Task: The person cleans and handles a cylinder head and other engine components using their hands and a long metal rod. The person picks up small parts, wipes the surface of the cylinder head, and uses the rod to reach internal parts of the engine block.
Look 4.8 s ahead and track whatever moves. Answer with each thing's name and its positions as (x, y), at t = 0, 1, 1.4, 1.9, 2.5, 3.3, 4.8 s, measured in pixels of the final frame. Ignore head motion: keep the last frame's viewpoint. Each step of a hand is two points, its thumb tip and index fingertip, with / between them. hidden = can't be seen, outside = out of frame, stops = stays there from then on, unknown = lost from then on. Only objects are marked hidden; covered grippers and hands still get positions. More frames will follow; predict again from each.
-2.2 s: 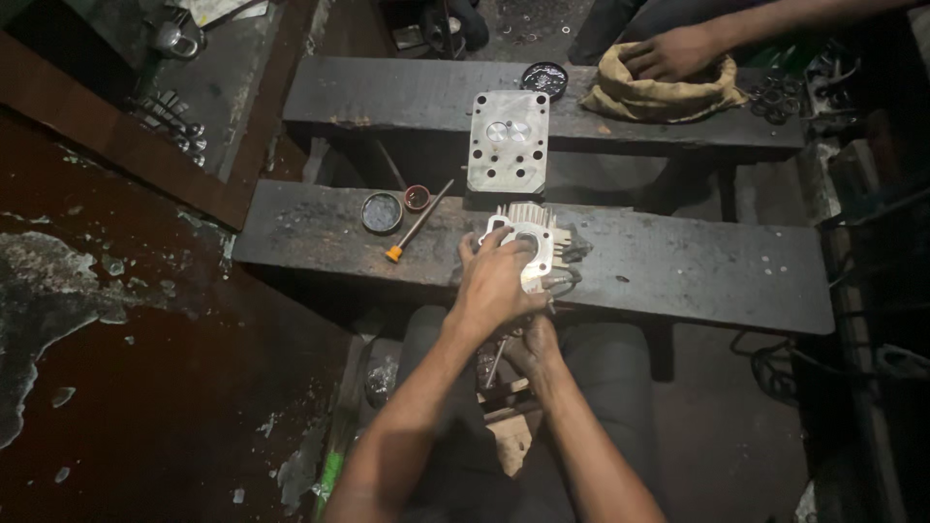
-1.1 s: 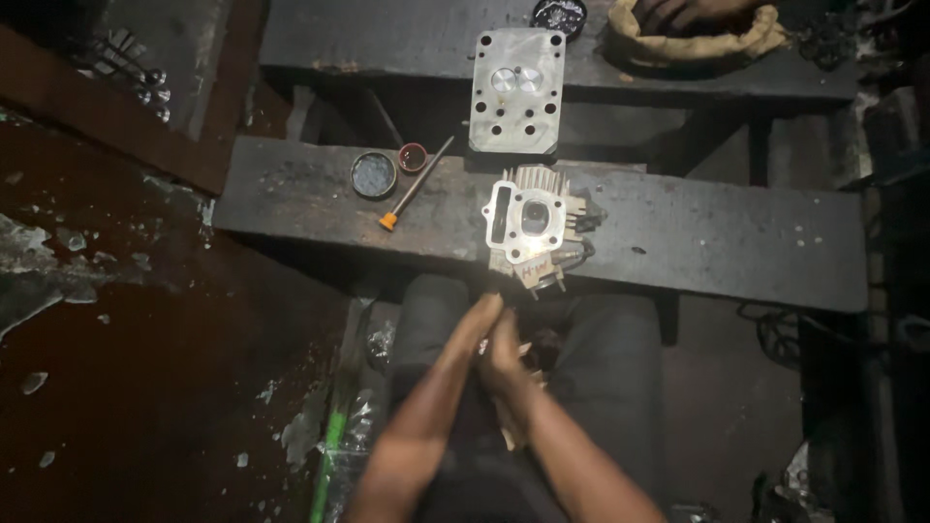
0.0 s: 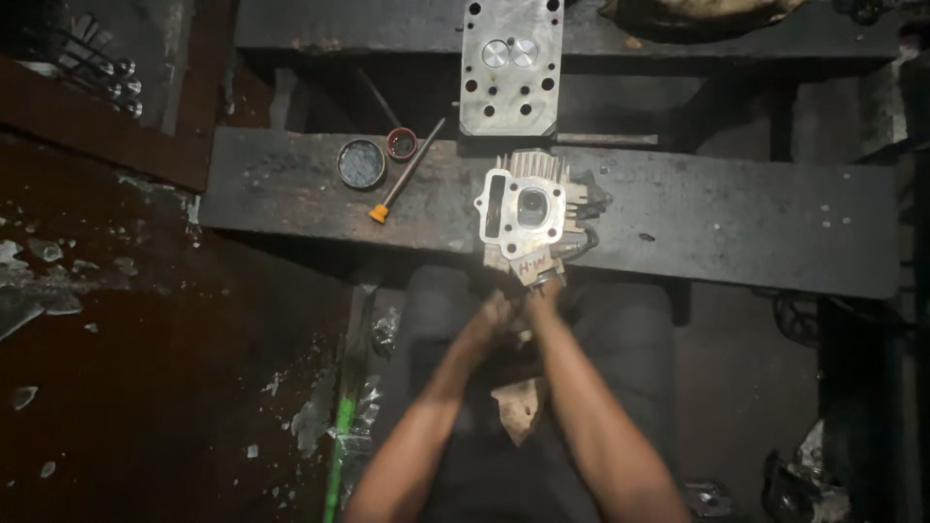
left hand: (510, 287)/(527, 295) (509, 277)/(521, 291) (517, 276)/(525, 284) (509, 283)/(514, 281) (476, 269)/(460, 249) (579, 253)/(493, 160) (438, 307)/(445, 295)
right hand: (537, 248)/(530, 240) (502, 272)/(504, 258) (494, 283)/(498, 262) (496, 273)/(497, 257) (534, 287)/(527, 265) (528, 267)/(524, 275) (503, 328)/(486, 317)

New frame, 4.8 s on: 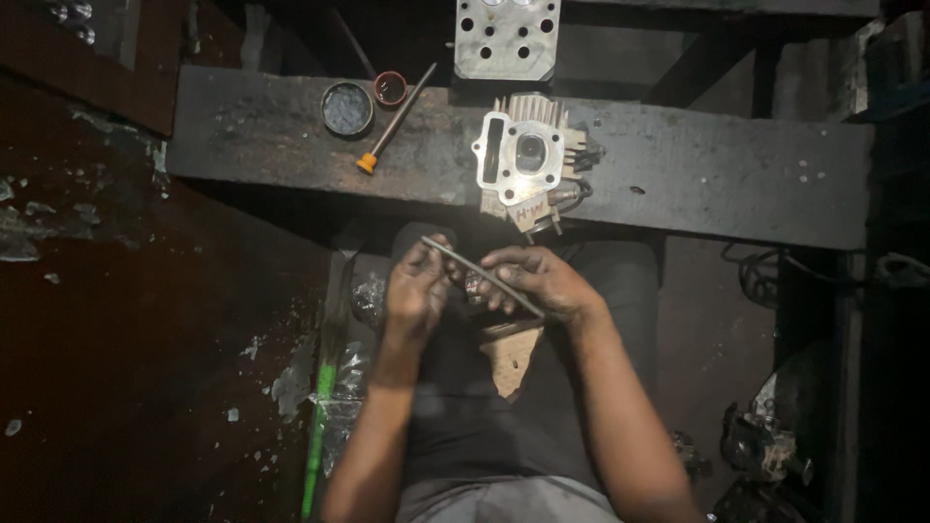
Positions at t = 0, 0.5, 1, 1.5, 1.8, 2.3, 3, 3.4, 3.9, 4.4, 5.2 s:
thin metal rod: (482, 278) (449, 259) (468, 275) (487, 295) (507, 281) (497, 296) (493, 298) (491, 299) (503, 278) hidden hidden
left hand: (436, 254)/(443, 242) (393, 248)/(395, 234) (456, 262)/(454, 247) (443, 237)/(453, 257) (527, 213)/(501, 172) (576, 226)/(544, 155) (555, 221)/(546, 167) (558, 221)/(548, 165) (560, 222)/(554, 162) (560, 227)/(546, 149) (556, 223)/(543, 163)
right hand: (501, 275)/(483, 265) (511, 291)/(500, 280) (466, 286)/(451, 270) (470, 285)/(452, 267) (507, 243)/(503, 244) (514, 239)/(512, 218) (522, 221)/(505, 205) (524, 219)/(509, 200) (534, 215)/(518, 197) (519, 254)/(517, 235) (520, 228)/(515, 203)

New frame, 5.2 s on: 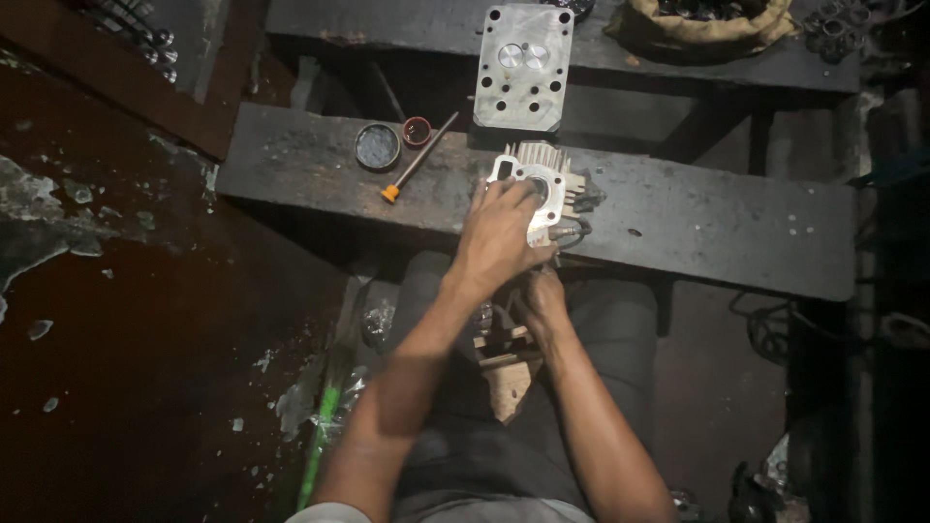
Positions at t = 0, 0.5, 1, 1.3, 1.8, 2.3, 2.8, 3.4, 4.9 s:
left hand: (549, 253)/(540, 200) (554, 252)/(543, 201) (361, 201)/(362, 149) (369, 200)/(376, 148) (360, 196)/(376, 149) (362, 198)/(375, 150) (387, 195)/(360, 147) (547, 262)/(532, 207) (476, 196)/(483, 187)
right hand: (522, 262)/(520, 240) (524, 268)/(513, 259) (516, 280)/(522, 264) (515, 280)/(527, 267) (504, 289)/(517, 286) (516, 296)/(517, 282) (516, 290)/(519, 278) (516, 290)/(522, 273) (503, 292)/(516, 293)

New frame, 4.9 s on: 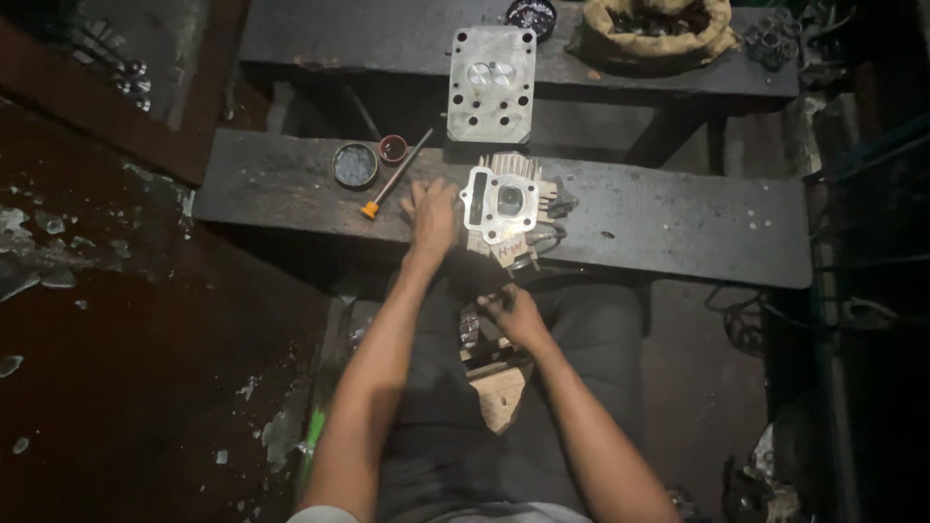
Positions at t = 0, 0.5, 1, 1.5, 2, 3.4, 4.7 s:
left hand: (450, 209)/(456, 200) (449, 233)/(423, 227) (491, 291)/(482, 280) (496, 294)/(486, 294) (491, 295)/(486, 293) (466, 284)/(462, 265) (474, 285)/(458, 269)
right hand: (481, 301)/(494, 302) (485, 305)/(500, 301) (490, 304)/(500, 280) (489, 315)/(500, 300) (488, 314)/(497, 298) (484, 300)/(488, 282) (483, 305)/(493, 288)

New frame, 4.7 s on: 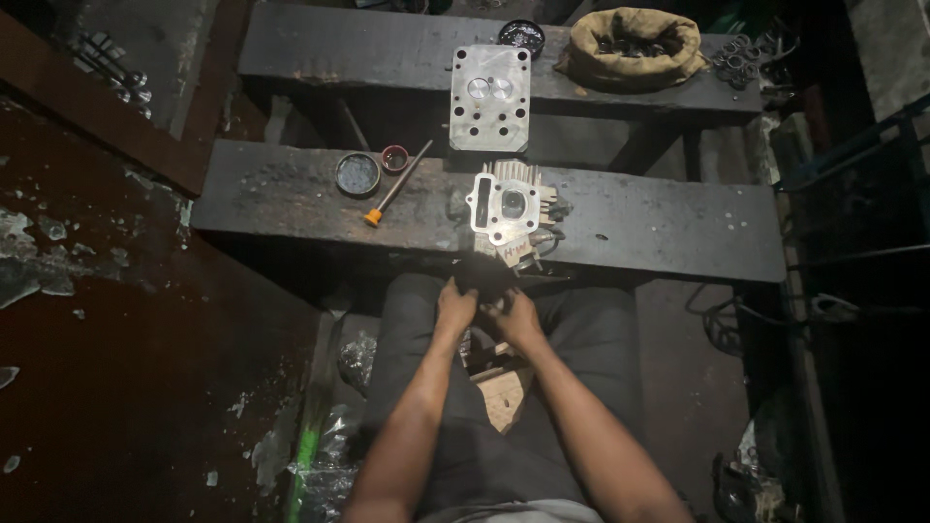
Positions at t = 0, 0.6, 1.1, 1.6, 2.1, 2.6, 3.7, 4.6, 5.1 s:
left hand: (474, 289)/(457, 274) (471, 291)/(459, 276) (473, 290)/(465, 276) (480, 293)/(482, 294) (484, 300)/(499, 306) (488, 291)/(502, 301) (485, 276)/(461, 254) (536, 260)/(529, 211) (538, 261)/(529, 210)
right hand: (484, 308)/(494, 291) (496, 305)/(499, 297) (492, 303)/(500, 285) (526, 277)/(522, 272) (520, 261)/(511, 265) (508, 271)/(503, 259) (501, 280)/(498, 266) (503, 272)/(506, 248) (512, 263)/(505, 240)

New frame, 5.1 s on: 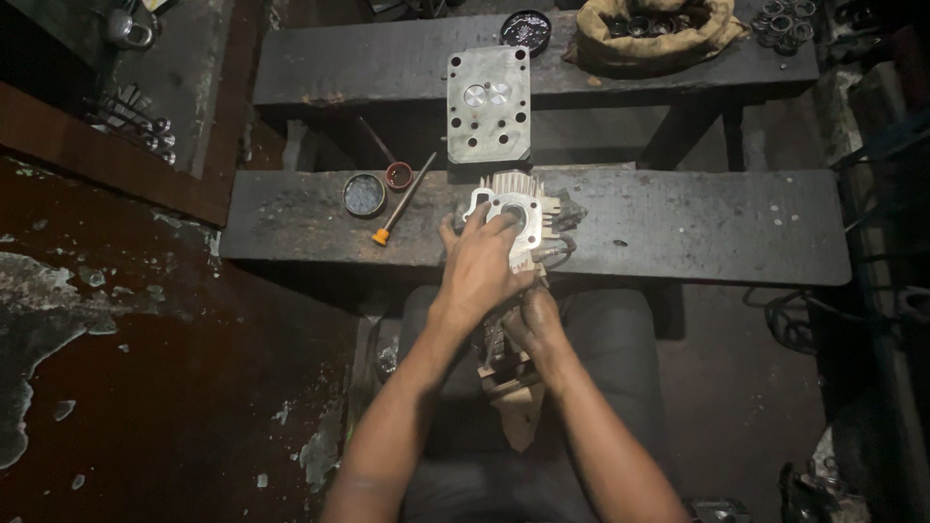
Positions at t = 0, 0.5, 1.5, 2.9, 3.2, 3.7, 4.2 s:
left hand: (529, 281)/(518, 228) (531, 281)/(517, 231) (530, 279)/(516, 231) (492, 302)/(514, 305) (488, 298)/(510, 301) (484, 295)/(506, 302) (494, 304)/(512, 314)
right hand: (516, 277)/(509, 253) (513, 282)/(507, 263) (509, 281)/(509, 282) (517, 289)/(506, 289) (512, 301)/(493, 298) (502, 286)/(504, 279) (481, 310)/(484, 299)

